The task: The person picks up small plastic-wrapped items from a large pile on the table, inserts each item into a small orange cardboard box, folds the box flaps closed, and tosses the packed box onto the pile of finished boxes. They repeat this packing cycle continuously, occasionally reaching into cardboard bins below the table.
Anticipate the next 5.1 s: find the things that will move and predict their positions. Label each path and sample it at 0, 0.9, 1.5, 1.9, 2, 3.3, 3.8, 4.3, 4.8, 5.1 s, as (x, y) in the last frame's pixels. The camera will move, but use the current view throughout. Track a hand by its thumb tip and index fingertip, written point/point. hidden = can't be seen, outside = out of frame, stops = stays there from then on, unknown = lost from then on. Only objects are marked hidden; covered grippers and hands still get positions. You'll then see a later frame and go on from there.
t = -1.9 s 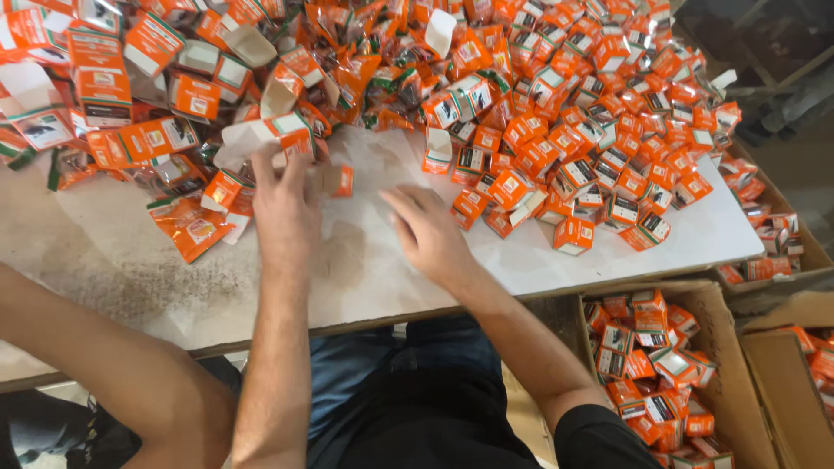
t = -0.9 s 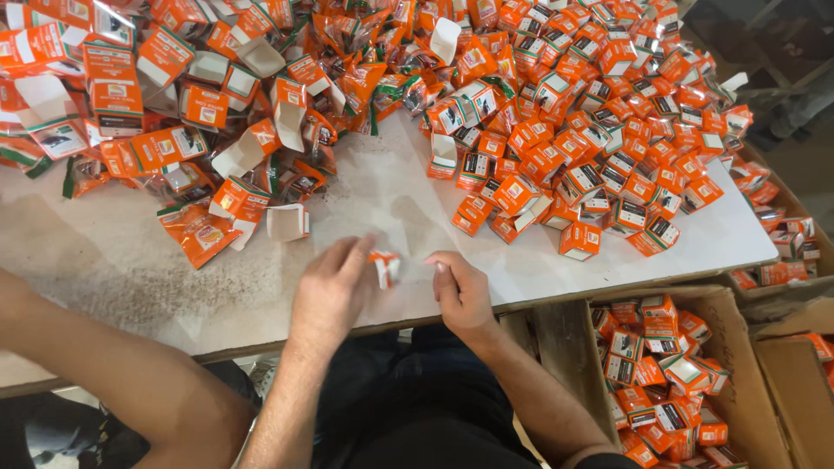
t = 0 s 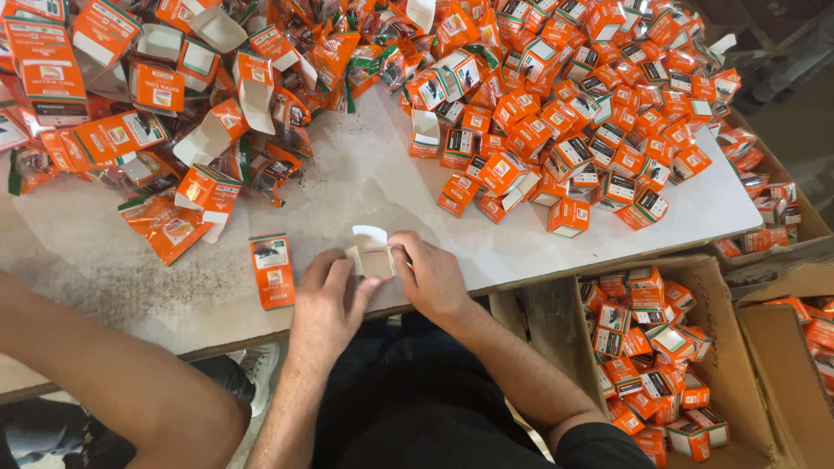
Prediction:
small orange cardboard box: (272, 271) (272, 271) (272, 271) (272, 271) (272, 271) (272, 271) (293, 244) (308, 270) (321, 274) (357, 281)
orange and clear plastic packet: hidden hidden hidden hidden hidden hidden hidden (280, 165) (347, 230) (343, 227)
left hand: (372, 282)/(349, 268) (376, 290)/(372, 245) (377, 286)/(361, 249) (377, 282)/(377, 258) (377, 282)/(378, 260) (358, 301)/(366, 273) (279, 270)/(285, 236) (292, 271)/(281, 253) (310, 273)/(294, 246) (346, 286)/(337, 255)
right hand: (389, 250)/(393, 239) (382, 277)/(383, 239) (380, 273)/(375, 250) (405, 266)/(402, 230) (407, 269)/(404, 233) (395, 286)/(390, 264) (568, 65)/(572, 51) (272, 158)/(281, 132) (389, 233)/(372, 212) (400, 272)/(414, 256)

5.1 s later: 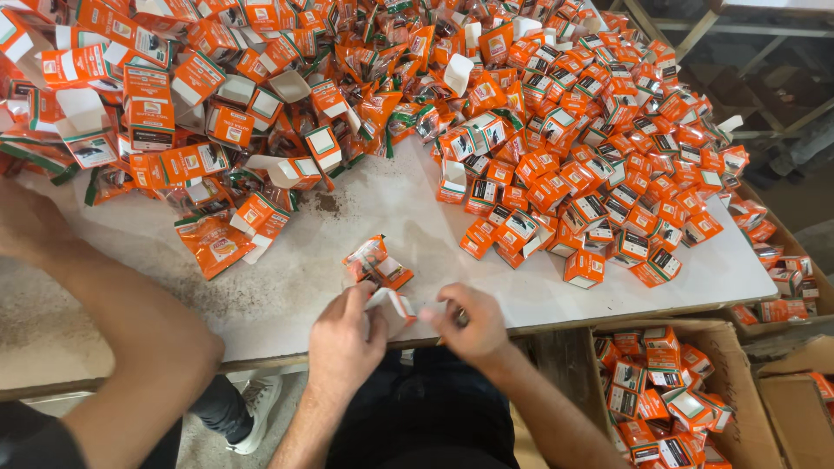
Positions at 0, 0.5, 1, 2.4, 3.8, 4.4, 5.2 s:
small orange cardboard box: (391, 310) (404, 310) (397, 296) (391, 293) (394, 291) (405, 298) (402, 300)
orange and clear plastic packet: (457, 314) (448, 312) (438, 310) (396, 304) (394, 298) hidden hidden
left hand: (375, 316)/(371, 286) (388, 300)/(373, 306) (403, 322)/(386, 284) (401, 323)/(389, 291) (398, 318)/(389, 305) (404, 327)/(391, 308) (402, 325)/(381, 300)
right hand: (425, 308)/(439, 294) (423, 292)/(426, 279) (431, 323)/(443, 292) (400, 304)/(397, 283) (416, 320)/(411, 284) (418, 309)/(419, 278) (405, 321)/(406, 299)

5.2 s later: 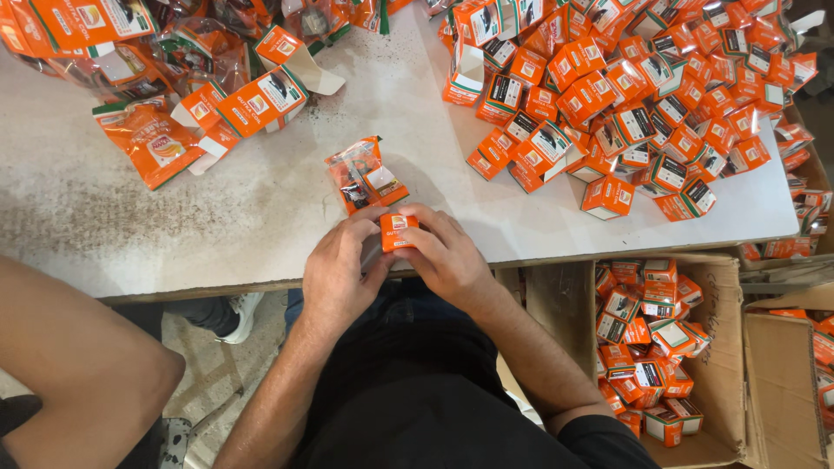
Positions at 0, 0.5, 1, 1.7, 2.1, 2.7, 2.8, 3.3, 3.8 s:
small orange cardboard box: (399, 232) (398, 228) (618, 131) hidden hidden hidden hidden hidden hidden
small orange cardboard box: (262, 100) (262, 100) (262, 100) (262, 100) (262, 100) (352, 141) (397, 214) (407, 241) (411, 232)
orange and clear plastic packet: (365, 176) (365, 176) (365, 176) (365, 176) (380, 178) (371, 157) stops
orange plastic packet with green edge: (150, 139) (150, 139) (169, 160) (427, 242) (440, 246) (460, 252) (453, 251) (445, 249) (439, 247)
left hand: (396, 255)/(373, 229) (391, 257)/(387, 250) (229, 199)/(176, 159) (398, 230)/(385, 222) (367, 188)/(377, 158) (360, 182)/(304, 98) (394, 241)/(377, 183) (381, 277)/(392, 252) (380, 267)/(390, 241)
right hand: (400, 252)/(403, 229) (403, 262)/(401, 240) (618, 140)/(635, 119) (393, 276)/(407, 223) (417, 259)/(410, 241) (454, 226)/(444, 204) (451, 236)/(438, 202) (433, 226)/(428, 211) (439, 217)/(437, 205)

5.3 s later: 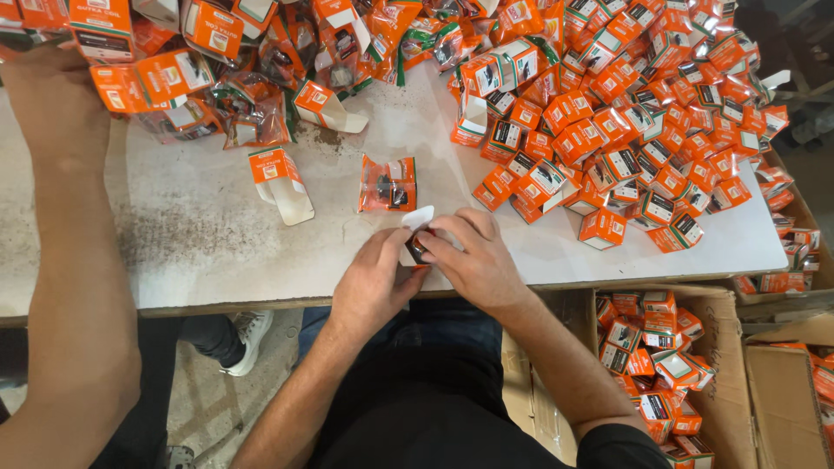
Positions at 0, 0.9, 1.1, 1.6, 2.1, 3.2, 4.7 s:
small orange cardboard box: (274, 168) (274, 168) (274, 168) (274, 168) (274, 168) (274, 168) (418, 258)
orange and clear plastic packet: (388, 184) (388, 184) (388, 184) (388, 184) (388, 184) (406, 204) hidden
left hand: (423, 271)/(408, 229) (417, 270)/(423, 237) (418, 269)/(423, 248) (419, 271)/(411, 254) (422, 272)/(409, 243) (367, 225)/(380, 184) (383, 277)/(403, 253)
right hand: (432, 260)/(423, 235) (445, 259)/(452, 223) (432, 263)/(434, 233) (432, 271)/(432, 234) (430, 265)/(428, 240) (404, 235)/(395, 183) (436, 255)/(437, 242)

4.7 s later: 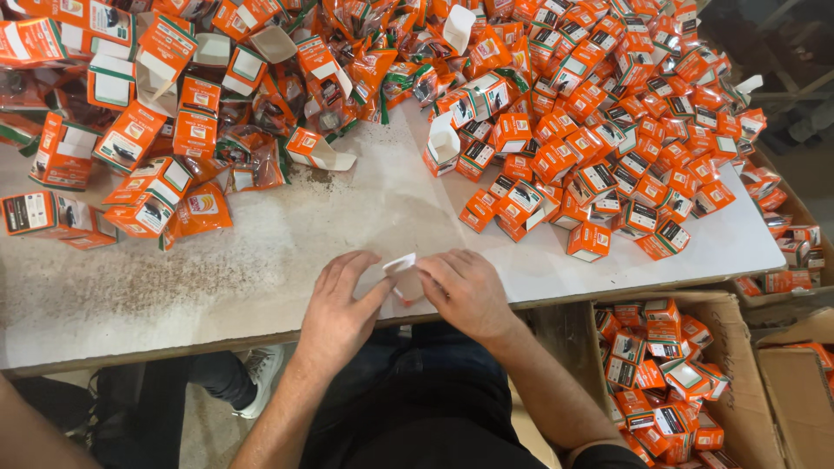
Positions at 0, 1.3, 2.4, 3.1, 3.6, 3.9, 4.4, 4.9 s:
small orange cardboard box: (405, 281) (401, 272) (406, 266) (402, 276) (405, 273) (502, 169) hidden hidden
small orange cardboard box: (442, 149) (442, 149) (442, 149) (442, 149) (442, 149) (442, 149) (353, 247) (334, 263)
small orange cardboard box: (308, 146) (308, 146) (308, 146) (308, 146) (308, 146) (308, 146) (308, 146) (343, 167)
left hand: (374, 303)/(391, 277) (404, 298)/(393, 258) (408, 288)/(401, 275) (401, 299)/(379, 274) (397, 303)/(397, 292) (406, 199)/(419, 156) (380, 264)/(341, 258) (358, 278)/(333, 248)
right hand: (423, 277)/(423, 265) (418, 297)/(408, 263) (420, 278)/(419, 248) (407, 295)/(400, 269) (418, 296)/(402, 276) (470, 192)/(475, 177) (349, 161)/(325, 133) (369, 189)/(377, 150)

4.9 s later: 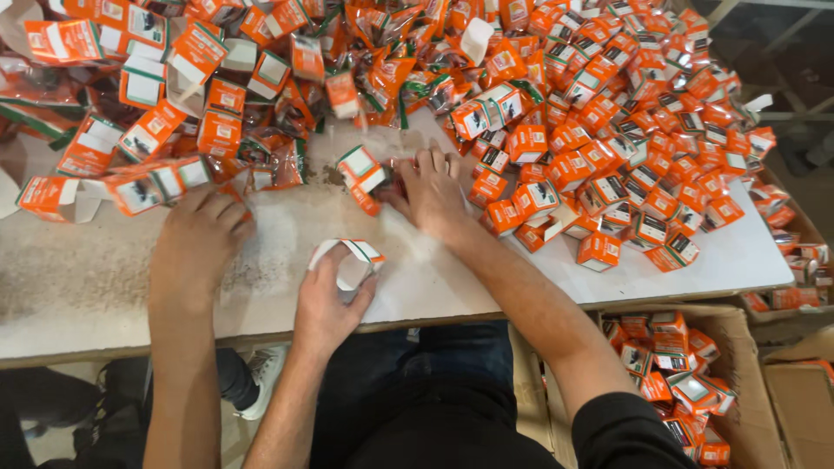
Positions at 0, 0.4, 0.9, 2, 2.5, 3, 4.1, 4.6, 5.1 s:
small orange cardboard box: (356, 262) (359, 268) (420, 283) (410, 271) (406, 274) (409, 281) (413, 273) (412, 277) (422, 252)
orange and clear plastic packet: (395, 182) (417, 240) hidden (457, 266) (413, 276) (411, 287) hidden hidden hidden
left hand: (372, 279)/(349, 249) (378, 284)/(355, 252) (419, 312)/(409, 279) (419, 297)/(403, 255) (412, 298)/(401, 259) (419, 301)/(405, 272) (413, 296)/(405, 276) (412, 296)/(393, 276) (363, 259)/(360, 233)
right hand: (385, 194)/(394, 155) (405, 255)/(414, 225) (456, 282)/(455, 273) (456, 285)/(475, 247) (424, 309)/(414, 260) (415, 285)/(410, 271) (422, 281)/(425, 256) (416, 289)/(413, 272) (442, 274)/(419, 254)

